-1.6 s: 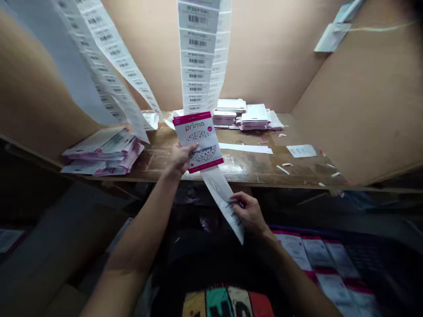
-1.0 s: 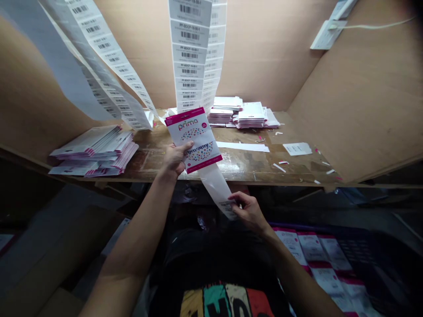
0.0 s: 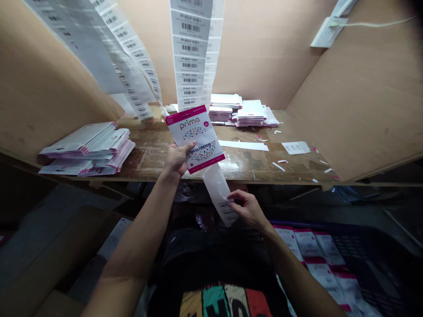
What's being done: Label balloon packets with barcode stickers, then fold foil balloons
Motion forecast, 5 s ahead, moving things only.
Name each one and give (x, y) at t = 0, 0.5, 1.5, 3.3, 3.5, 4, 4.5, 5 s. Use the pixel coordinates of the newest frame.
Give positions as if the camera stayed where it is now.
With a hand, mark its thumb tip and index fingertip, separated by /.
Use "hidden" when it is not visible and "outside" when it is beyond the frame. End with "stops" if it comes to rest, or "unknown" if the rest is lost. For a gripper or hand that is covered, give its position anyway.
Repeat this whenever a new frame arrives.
pink and white balloon packet bundle: (195, 139) (194, 141) (219, 181) (314, 227) (312, 216) hidden hidden hidden
pink and white balloon packet bundle: (252, 108) (252, 108) (252, 108) (252, 108) (252, 108) (249, 106) (278, 103) (253, 145)
long barcode label strip: (190, 84) (189, 87) (208, 78) stops
left hand: (198, 143)/(192, 136) (197, 142)/(190, 136) (220, 184)/(211, 174) (173, 158)/(171, 159) (170, 159)/(167, 160) (172, 158)/(169, 162) (180, 151)/(178, 151) (239, 152)/(244, 146)
right hand: (229, 204)/(228, 201) (238, 203)/(233, 204) (232, 180)/(233, 178) (324, 215)/(319, 216) (314, 161)/(315, 159) (255, 120)/(249, 112) (296, 110)/(288, 104) (283, 191)/(269, 164)

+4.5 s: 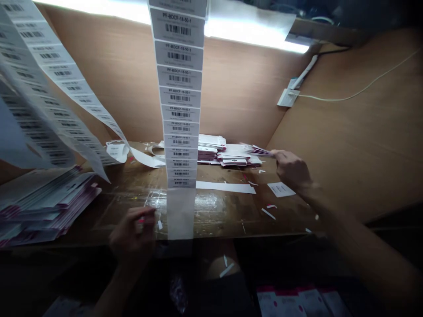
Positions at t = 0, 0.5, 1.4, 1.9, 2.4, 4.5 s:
pink and white balloon packet bundle: (260, 151) (241, 198) (203, 231) (195, 234) (194, 234) (222, 288)
white paper band: (223, 187) (223, 187) (231, 193) (241, 226) (236, 197) hidden
white paper band: hidden hidden (240, 198) (250, 230) stops
left hand: (154, 211)/(152, 207) (227, 206)/(232, 198) (194, 221)/(204, 224) (187, 225)/(197, 229) (187, 227)/(193, 232) (197, 277)/(203, 268)
right hand: (278, 159)/(270, 153) (289, 305)/(264, 261) (215, 195)/(217, 196) (234, 236)/(227, 232) (243, 199)/(241, 201) (231, 278)/(227, 259)

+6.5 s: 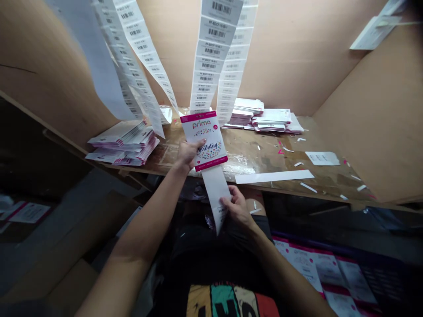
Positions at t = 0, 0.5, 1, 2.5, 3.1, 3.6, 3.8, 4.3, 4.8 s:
pink and white balloon packet bundle: (204, 141) (203, 139) (194, 146) (314, 259) hidden hidden hidden hidden hidden
pink and white balloon packet bundle: (275, 115) (275, 115) (275, 115) (275, 115) (274, 110) (291, 106) (300, 100) (257, 141) (233, 143)
long barcode label strip: (206, 81) (210, 84) (246, 34) stops
white paper band: (205, 140) (204, 137) (196, 147) hidden hidden hidden hidden hidden hidden
barcode sticker: hidden (227, 220) (264, 188) hidden hidden hidden hidden hidden hidden
left hand: (208, 141)/(204, 137) (206, 138)/(202, 134) (199, 148)/(194, 143) (244, 174)/(241, 175) (233, 163)/(233, 165) (233, 163)/(230, 167) (238, 145)/(237, 153) (262, 145)/(258, 137) (240, 140)/(235, 136)
right hand: (222, 197)/(223, 191) (228, 206)/(227, 208) (270, 188)/(274, 187) (328, 241)/(324, 248) (293, 116)/(291, 122) (311, 105)/(314, 108) (317, 115)/(319, 117) (279, 141)/(282, 125) unknown

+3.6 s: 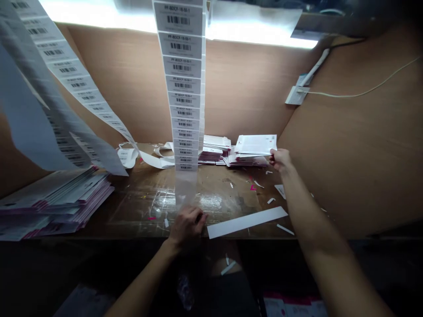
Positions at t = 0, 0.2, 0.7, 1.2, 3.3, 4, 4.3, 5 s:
pink and white balloon packet bundle: (256, 146) (261, 145) (229, 186) (205, 189) (216, 267) (209, 275) (205, 282) (163, 239)
white paper band: (248, 221) (248, 221) (248, 221) (248, 221) hidden (209, 274) (206, 279) (169, 242)
left hand: (206, 215)/(204, 220) (207, 197)/(208, 204) (233, 194)/(229, 184) (209, 191)/(205, 183) unknown
right hand: (271, 147)/(275, 150) (278, 160)/(280, 162) (249, 191)/(249, 170) unknown

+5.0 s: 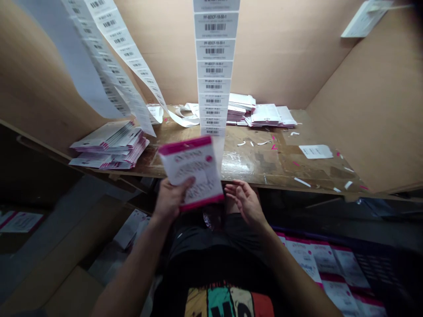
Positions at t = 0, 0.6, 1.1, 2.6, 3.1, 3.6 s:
pink and white balloon packet bundle: (192, 173) (206, 141) (204, 137) (319, 201) (333, 310) hidden
long barcode label strip: (213, 88) (197, 90) (200, 86) (220, 121) (210, 106) (201, 91)
white paper band: (196, 177) (210, 143) (210, 139) (314, 201) hidden hidden
left hand: (197, 182)/(194, 176) (210, 144)/(206, 141) (207, 139)/(203, 136) (248, 185)/(240, 173) unknown
right hand: (233, 192)/(232, 185) (221, 202)/(219, 196) (232, 215)/(229, 214) (331, 212)/(329, 206) (337, 296)/(345, 308) (348, 224)/(344, 224)

